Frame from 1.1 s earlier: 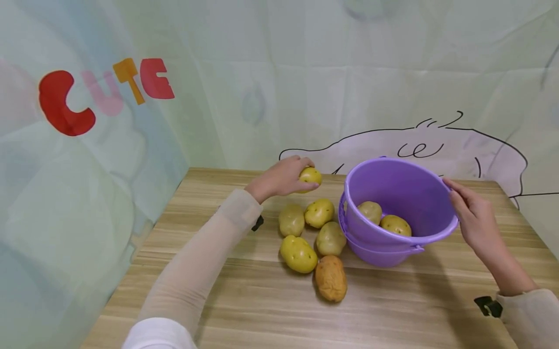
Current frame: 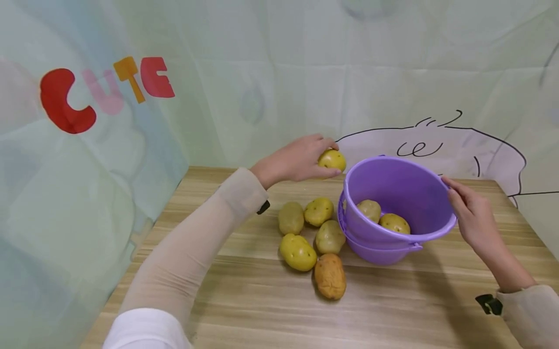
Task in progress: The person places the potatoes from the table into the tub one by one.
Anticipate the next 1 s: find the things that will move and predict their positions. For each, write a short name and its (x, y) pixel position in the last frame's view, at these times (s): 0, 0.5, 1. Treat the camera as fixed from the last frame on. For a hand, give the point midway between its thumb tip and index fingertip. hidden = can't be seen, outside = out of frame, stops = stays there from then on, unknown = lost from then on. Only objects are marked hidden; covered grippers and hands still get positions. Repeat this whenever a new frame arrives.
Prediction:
small yellow potato: (331, 162) (347, 157) (360, 157)
left hand: (327, 161) (342, 158) (356, 158)

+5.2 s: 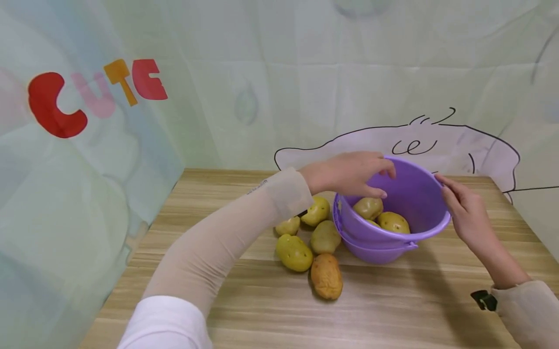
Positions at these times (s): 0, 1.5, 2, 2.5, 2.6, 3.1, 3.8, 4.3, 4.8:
left hand: (376, 188) (337, 161) (319, 160) (308, 171) (306, 173) (300, 188) (294, 197) (291, 204) (288, 210)

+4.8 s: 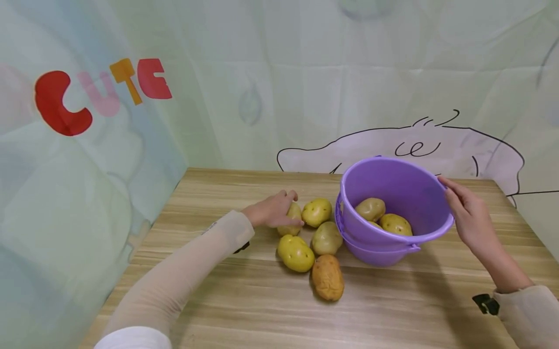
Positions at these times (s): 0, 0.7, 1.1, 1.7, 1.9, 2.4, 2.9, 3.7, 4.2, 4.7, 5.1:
long pale tan potato: (290, 220) (290, 220) (289, 219) (287, 216) (287, 214) (287, 204) (292, 196) (305, 179) (317, 168) (343, 160) (357, 159)
left hand: (290, 210) (289, 212) (288, 211) (286, 208) (286, 206) (286, 197) (292, 189) (306, 173) (319, 160) (346, 153) (358, 151)

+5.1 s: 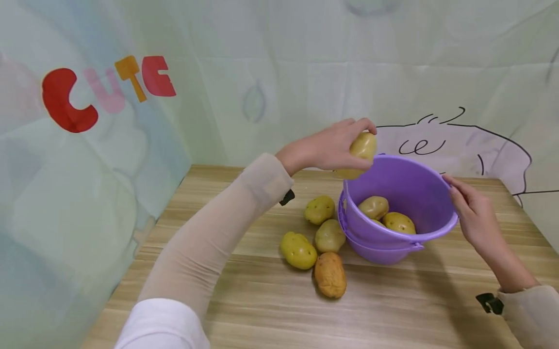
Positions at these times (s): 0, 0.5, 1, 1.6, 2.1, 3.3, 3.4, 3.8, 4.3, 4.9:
long pale tan potato: (358, 156) (375, 162) (391, 175) (392, 188) (361, 210) stops
left hand: (360, 149) (378, 157) (393, 172) (395, 187) (389, 191) (373, 176) (371, 174) (359, 166) (341, 159) (327, 161)

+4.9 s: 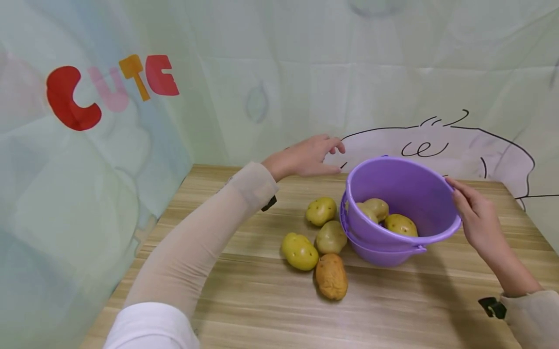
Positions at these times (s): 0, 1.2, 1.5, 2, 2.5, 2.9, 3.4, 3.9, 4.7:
left hand: (331, 162) (322, 187) (322, 193) (323, 197) (323, 200) (322, 203) (322, 204) (322, 204) (318, 201)

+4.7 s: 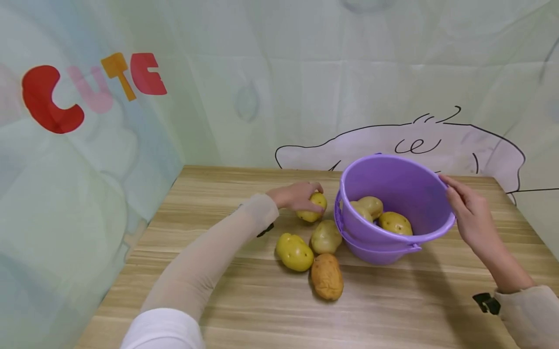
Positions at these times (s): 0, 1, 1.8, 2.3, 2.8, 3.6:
yellow potato with dark spots: (312, 207) (311, 187) (312, 175) (318, 167) (333, 160) hidden
left hand: (312, 200) (313, 181) (314, 168) (320, 161) (333, 154) unknown

